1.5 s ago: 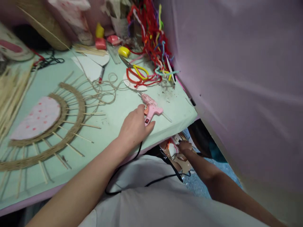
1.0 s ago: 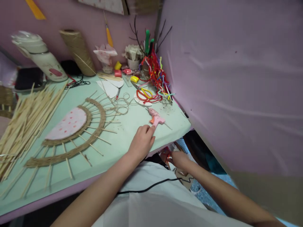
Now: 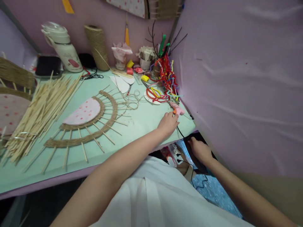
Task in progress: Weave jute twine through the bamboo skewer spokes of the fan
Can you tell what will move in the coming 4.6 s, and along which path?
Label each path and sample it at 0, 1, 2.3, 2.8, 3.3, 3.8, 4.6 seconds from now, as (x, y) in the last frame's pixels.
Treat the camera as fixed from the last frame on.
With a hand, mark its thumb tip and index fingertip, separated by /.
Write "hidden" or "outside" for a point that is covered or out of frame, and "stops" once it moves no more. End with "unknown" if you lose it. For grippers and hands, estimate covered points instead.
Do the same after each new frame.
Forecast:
unfinished bamboo skewer and jute fan: (90, 122) (90, 122) hidden (90, 126) (87, 129) (87, 132) (90, 136)
jute twine strand: (133, 100) (133, 100) (126, 99) (123, 106) (128, 103) (129, 103) (127, 100)
left hand: (179, 122)/(178, 116) (122, 117)/(119, 112) unknown
right hand: (187, 142)/(187, 144) (134, 110)/(135, 114) (133, 87)/(128, 89) (120, 105)/(120, 110) (131, 100)/(132, 96) (134, 93)/(135, 92) (126, 97)/(130, 94)

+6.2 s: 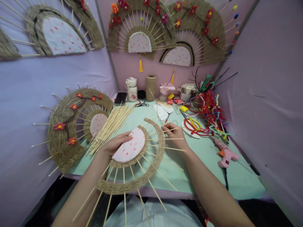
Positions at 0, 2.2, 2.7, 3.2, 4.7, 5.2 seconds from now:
unfinished bamboo skewer and jute fan: (135, 155) (122, 146) (97, 128) (103, 129) (94, 133) (93, 137)
jute twine strand: (166, 128) (166, 119) (166, 117) (162, 132) (152, 126) (160, 126)
left hand: (134, 139)/(137, 135) (124, 132)/(132, 131) (114, 125)/(117, 118) (117, 125)/(117, 119) (112, 121)/(114, 122) (107, 124)/(113, 125)
right hand: (162, 127)/(163, 131) (172, 122)/(170, 123) (194, 116)/(191, 119) (199, 119)/(199, 112) (163, 125)/(162, 127) (208, 115)/(206, 113)

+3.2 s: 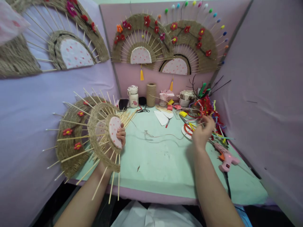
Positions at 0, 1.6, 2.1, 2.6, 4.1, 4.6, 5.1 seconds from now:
unfinished bamboo skewer and jute fan: (107, 134) (98, 138) (98, 141) (116, 141) (144, 161) (146, 166) (146, 167)
jute twine strand: (163, 137) (153, 131) (161, 131) (155, 129) (168, 128) (172, 129) (168, 129)
left hand: (120, 130)/(120, 124) (116, 126)/(117, 127) (111, 129)/(116, 131) (124, 131)/(128, 130) (142, 145)/(143, 141) (144, 149)/(147, 145) (143, 150)/(147, 145)
right hand: (197, 124)/(198, 117) (164, 130)/(163, 131) (207, 119)/(204, 118) (175, 125)/(172, 122) (170, 125)/(172, 124) (176, 126)/(176, 121) (165, 131)/(165, 128)

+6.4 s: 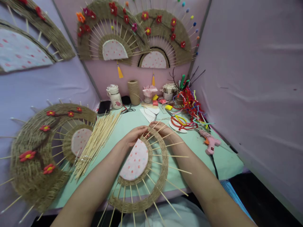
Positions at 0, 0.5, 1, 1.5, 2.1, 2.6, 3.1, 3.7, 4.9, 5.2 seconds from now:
unfinished bamboo skewer and jute fan: (141, 168) (139, 169) (138, 170) (140, 171) (140, 171) (139, 172) (135, 169) (135, 169) (132, 165) (130, 169)
jute twine strand: (152, 125) (150, 125) (154, 120) (154, 120) (151, 123) (150, 126) (151, 125) (153, 123) (150, 130) (149, 132)
left hand: (149, 128)/(149, 129) (145, 128)/(151, 129) (144, 128)/(150, 128) (147, 129)/(154, 130) (146, 129)/(153, 130) (145, 128)/(148, 133) (141, 125)/(141, 128) (142, 126)/(143, 128) (135, 121)/(141, 123) (137, 125)/(141, 126)
right hand: (148, 126)/(150, 125) (147, 127)/(148, 124) (158, 118)/(158, 116) (154, 115)/(155, 114) (149, 119)/(150, 120) (144, 134)/(147, 134) unknown

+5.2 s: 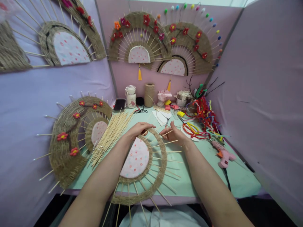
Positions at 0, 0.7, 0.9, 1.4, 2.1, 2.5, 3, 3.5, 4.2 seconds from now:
unfinished bamboo skewer and jute fan: (142, 166) (139, 160) (138, 159) (140, 155) (139, 155) (139, 153) (140, 149) (141, 145) (141, 141)
jute twine strand: (163, 133) (168, 127) (166, 129) (163, 132) (164, 131) (165, 129) (164, 126) (162, 130) (166, 128)
left hand: (152, 124)/(155, 127) (146, 121)/(149, 123) (143, 119)/(147, 120) (141, 116)/(146, 117) (140, 117)/(144, 116) (138, 117)/(142, 116) (134, 115)/(138, 112) (131, 113)/(134, 111) (129, 112)/(131, 111)
right hand: (171, 120)/(161, 134) (178, 116)/(171, 122) (174, 117)/(167, 125) (164, 126)/(162, 133) (170, 121)/(163, 131) (170, 120)/(166, 127) (169, 121)/(164, 125) (170, 121)/(161, 130) (169, 123)/(169, 126)

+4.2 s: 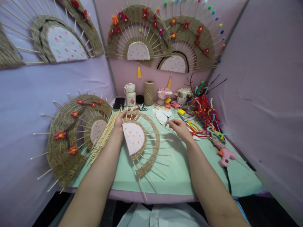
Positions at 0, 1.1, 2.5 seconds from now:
unfinished bamboo skewer and jute fan: (141, 139) (144, 136) (142, 123)
jute twine strand: (165, 126) (165, 128) (171, 128)
left hand: (128, 111)/(130, 109) (127, 111)/(131, 109) (133, 114)/(135, 111)

